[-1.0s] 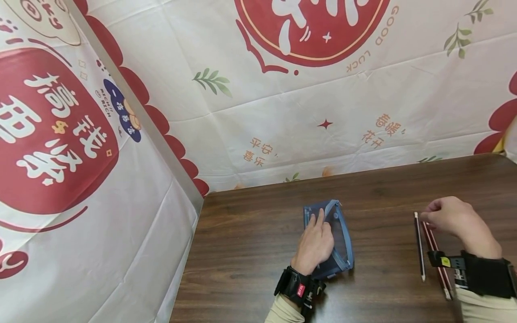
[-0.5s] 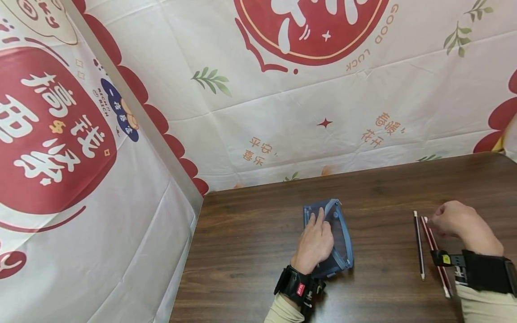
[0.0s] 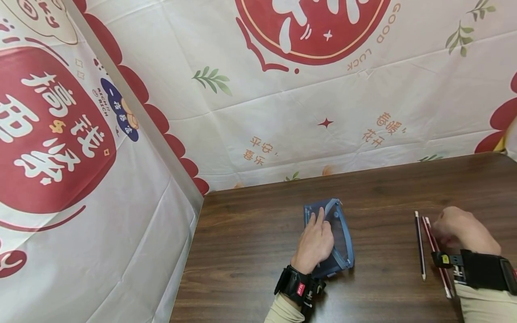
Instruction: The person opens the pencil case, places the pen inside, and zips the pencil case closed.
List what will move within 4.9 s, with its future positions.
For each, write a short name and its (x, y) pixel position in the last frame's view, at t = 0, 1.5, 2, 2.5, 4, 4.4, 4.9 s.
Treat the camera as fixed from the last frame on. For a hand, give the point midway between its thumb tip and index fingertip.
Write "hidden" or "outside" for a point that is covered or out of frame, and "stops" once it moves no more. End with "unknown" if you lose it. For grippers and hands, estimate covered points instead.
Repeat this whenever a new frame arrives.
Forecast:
red striped pencil: (438, 251) (438, 251) (436, 245) (434, 240) (409, 223) (399, 224) (389, 218)

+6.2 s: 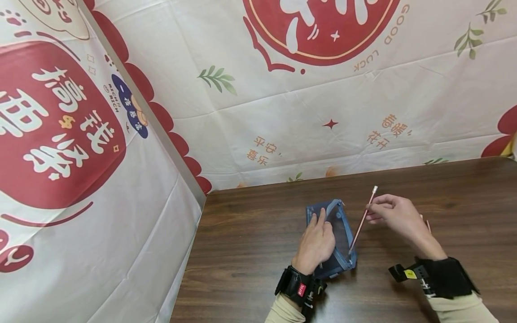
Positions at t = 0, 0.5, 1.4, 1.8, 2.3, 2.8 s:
red striped pencil: (363, 220) (351, 224) (337, 234) (336, 236) hidden hidden
right hand: (377, 204) (364, 211) (349, 222) (348, 222) (350, 219) (363, 215)

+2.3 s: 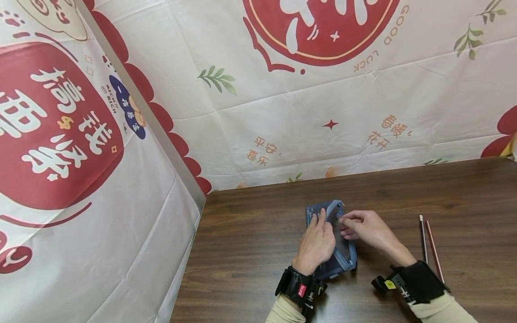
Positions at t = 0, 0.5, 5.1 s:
right hand: (350, 220) (363, 216) unknown

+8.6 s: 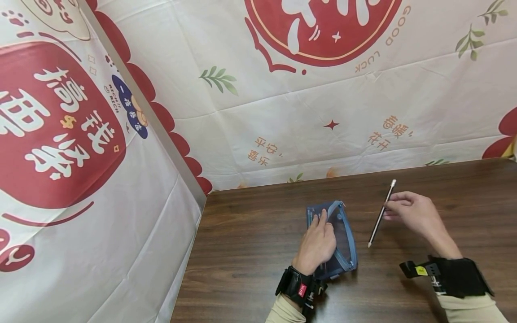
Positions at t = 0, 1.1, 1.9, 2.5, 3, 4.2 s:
black pencil: (381, 214) (361, 217) (348, 224) (341, 231) (339, 234) hidden
right hand: (395, 200) (375, 204) (360, 214) (352, 221) (350, 225) (365, 222)

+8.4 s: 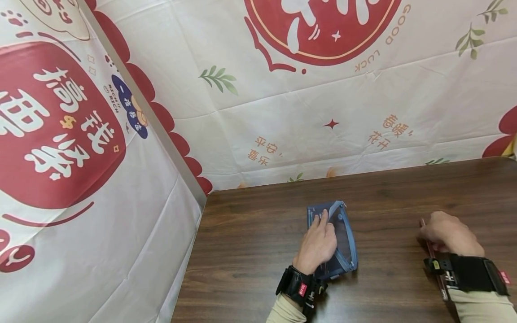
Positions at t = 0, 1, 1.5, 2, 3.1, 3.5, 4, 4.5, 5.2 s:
red striped pencil: hidden (423, 251) (418, 248) (414, 245) (400, 242) (395, 239) (390, 231) (383, 223) (377, 216)

